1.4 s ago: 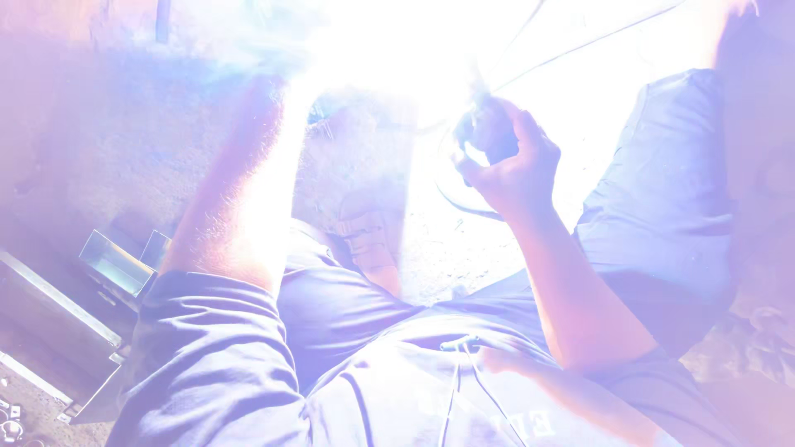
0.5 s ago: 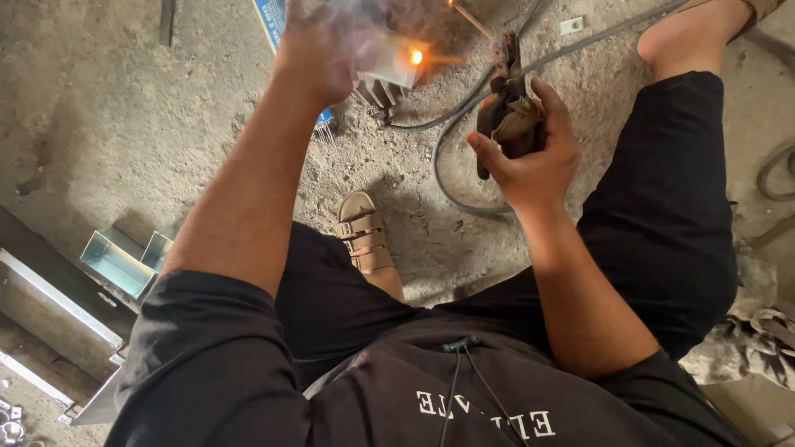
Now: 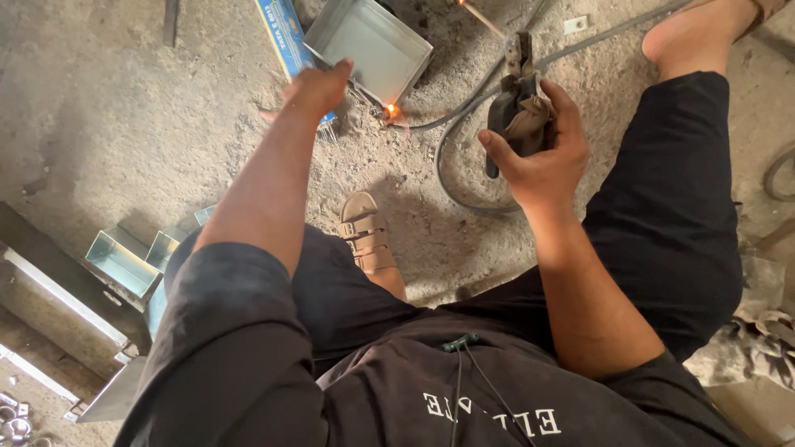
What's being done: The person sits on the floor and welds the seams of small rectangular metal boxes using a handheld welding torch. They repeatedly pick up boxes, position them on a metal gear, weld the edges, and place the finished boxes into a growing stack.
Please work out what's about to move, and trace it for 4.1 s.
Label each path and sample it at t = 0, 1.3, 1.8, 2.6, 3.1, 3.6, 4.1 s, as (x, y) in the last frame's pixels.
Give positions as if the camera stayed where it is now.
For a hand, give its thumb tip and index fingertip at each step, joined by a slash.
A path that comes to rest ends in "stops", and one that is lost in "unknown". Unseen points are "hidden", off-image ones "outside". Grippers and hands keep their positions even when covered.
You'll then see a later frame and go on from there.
welding electrode holder: (518, 106) (493, 124) (490, 124) (499, 122) (520, 108) (520, 115) (513, 111)
small rectangular metal box: (369, 47) (373, 44) (376, 48) (381, 45) (378, 47) (361, 39) (362, 66)
left hand: (341, 63)/(306, 65) (355, 53)/(352, 20) (355, 49)/(351, 18) (357, 49)/(342, 29) (380, 74)/(357, 51) (353, 69)/(361, 67) (368, 80)/(373, 22)
right hand: (485, 134)/(538, 85) (459, 156)/(500, 105) (458, 158)/(499, 104) (467, 156)/(509, 104) (485, 133)/(532, 87) (490, 138)/(535, 92) (481, 140)/(526, 94)

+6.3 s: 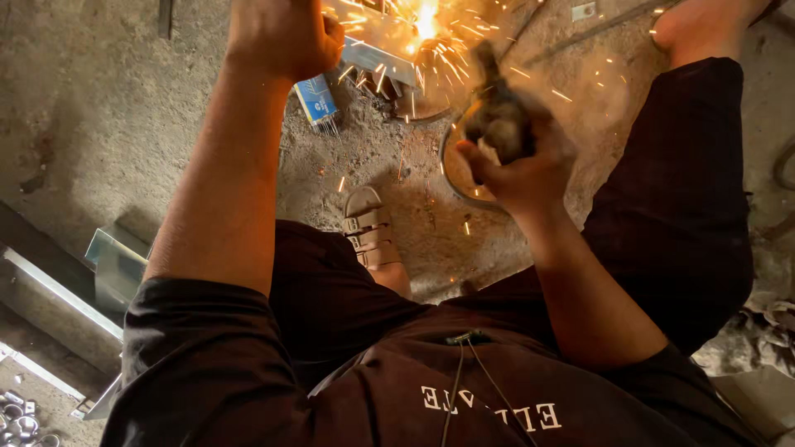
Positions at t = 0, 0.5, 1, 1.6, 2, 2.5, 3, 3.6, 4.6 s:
welding electrode holder: (497, 109) (548, 113) (545, 110) (516, 121) (483, 132) (510, 142) (517, 134) (500, 133) (505, 110)
small rectangular metal box: hidden (367, 39) outside outside outside outside hidden hidden hidden
small rectangular metal box: hidden hidden hidden (230, 230) (230, 230) (239, 171) (364, 56) (345, 80) (380, 20)
right hand: (464, 141)/(513, 89) (581, 82)/(541, 92) (583, 84)/(539, 91) (532, 88)/(504, 97) (494, 106)/(474, 109) (517, 111)/(500, 127) (524, 117)/(518, 117) (494, 130)/(500, 113) (469, 147)/(524, 89)

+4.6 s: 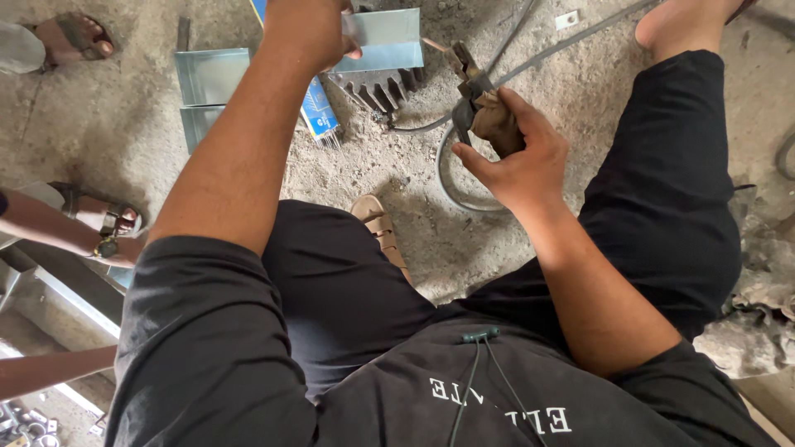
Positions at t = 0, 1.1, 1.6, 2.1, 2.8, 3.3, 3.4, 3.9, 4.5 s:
welding electrode holder: (487, 109) (494, 102) (498, 106) (494, 108) (488, 105) (489, 105) (493, 107) (509, 95) (517, 96)
small rectangular metal box: (373, 41) (371, 41) (355, 6) (357, 15) (380, 51) (383, 43) (382, 46) (380, 59) (359, 44)
left hand: (358, 54)/(347, 19) (359, 50)/(332, 22) (370, 81)/(366, 25) (356, 61)/outside (349, 56)/(369, 22) (347, 47)/(348, 47) (352, 51)/(342, 37) (353, 73)/(358, 41) (337, 61)/(309, 81)
right hand: (456, 147)/(503, 88) (462, 141)/(514, 84) (465, 141)/(518, 85) (465, 137)/(514, 84) (457, 143)/(508, 86) (458, 141)/(509, 86) (460, 138)/(507, 83) (474, 128)/(528, 77) (485, 126)/(538, 79)

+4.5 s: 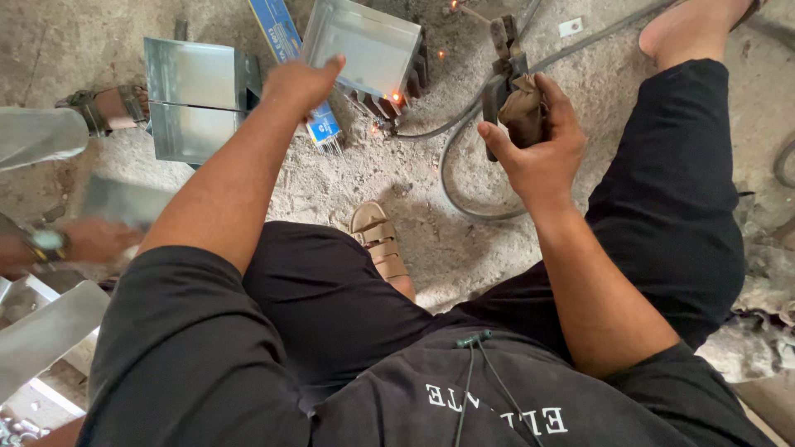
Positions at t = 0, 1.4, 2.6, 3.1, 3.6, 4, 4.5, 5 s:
welding electrode holder: (514, 97) (489, 114) (502, 98) (511, 101) (511, 99) (508, 101) (485, 106) (485, 106)
small rectangular metal box: (361, 48) (367, 54) (376, 59) (350, 43) (361, 64) (379, 48) (382, 60) (383, 60)
left hand: (339, 65)/(312, 84) (350, 67)/(348, 27) (365, 62)/(346, 26) (366, 95)/(344, 59) (328, 70)/(340, 58) (346, 59)/(360, 29) (356, 70)/(367, 33) (358, 71)/(365, 37)
right hand: (483, 126)/(535, 80) (460, 152)/(503, 94) (469, 137)/(522, 82) (480, 136)/(533, 85) (485, 135)/(533, 84) (477, 134)/(526, 82) (457, 146)/(504, 88) (456, 143)/(502, 84)

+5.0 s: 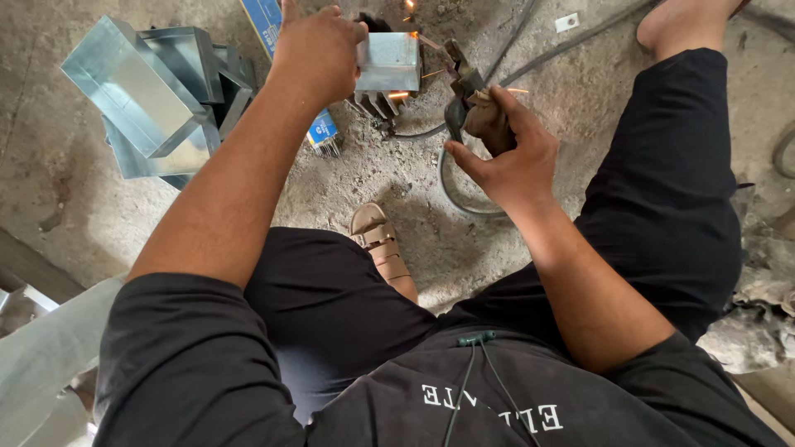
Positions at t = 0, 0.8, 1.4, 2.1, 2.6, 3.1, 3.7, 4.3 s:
welding electrode holder: (477, 108) (478, 106) (478, 109) (481, 106) (532, 95) (534, 101) (523, 117) outside
small rectangular metal box: (378, 62) (376, 62) (379, 64) (381, 60) (379, 73) outside stops
small rectangular metal box: (132, 86) (132, 86) (132, 86) (132, 86) (132, 86) (132, 86) (135, 99) (140, 125)
left hand: (351, 74)/(357, 41) (340, 71)/(345, 49) (349, 67)/(356, 45) (350, 60)/(357, 43) (360, 79)/(356, 61) outside (192, 142)/(183, 141) (201, 153)/(192, 152)
right hand: (448, 146)/(493, 86) (447, 139)/(483, 90) (452, 143)/(491, 90) (455, 141)/(478, 106) (532, 97)/(547, 74) (534, 101)/(550, 75) (516, 100)/(525, 85) outside

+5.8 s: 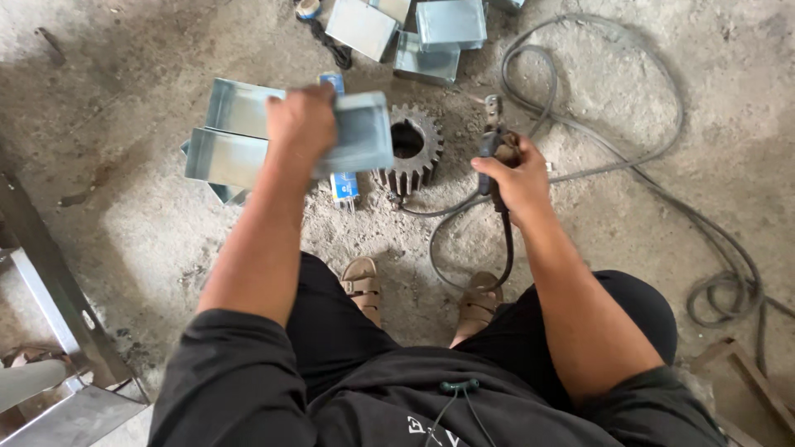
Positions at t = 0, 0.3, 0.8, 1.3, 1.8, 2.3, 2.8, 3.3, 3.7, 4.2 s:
welding electrode holder: (494, 151) (481, 148) (472, 146) (470, 149) (469, 147) (475, 142) (488, 136) (487, 134) (481, 139) (481, 141)
small rectangular metal box: (342, 133) (395, 137) (391, 120) (395, 120) (398, 117) (401, 114) (390, 95) (403, 115) (410, 117) (414, 117)
left hand: (321, 113)/(329, 99) (382, 123)/(389, 110) (375, 125)/(383, 109) (384, 128)/(380, 99) (386, 120)/(378, 102) (392, 119)/(382, 87) (390, 143)/(394, 99) (391, 119)/(393, 100) (389, 118)/(404, 99) (393, 116)/(410, 98)
right hand: (477, 163)/(493, 142) (462, 163)/(495, 131) (451, 167)/(481, 128) (447, 168)/(477, 131) (449, 170)/(474, 133) (453, 158)/(485, 120) (463, 150)/(502, 113) (464, 149)/(502, 114) (460, 159)/(493, 123) (457, 161)/(490, 127)

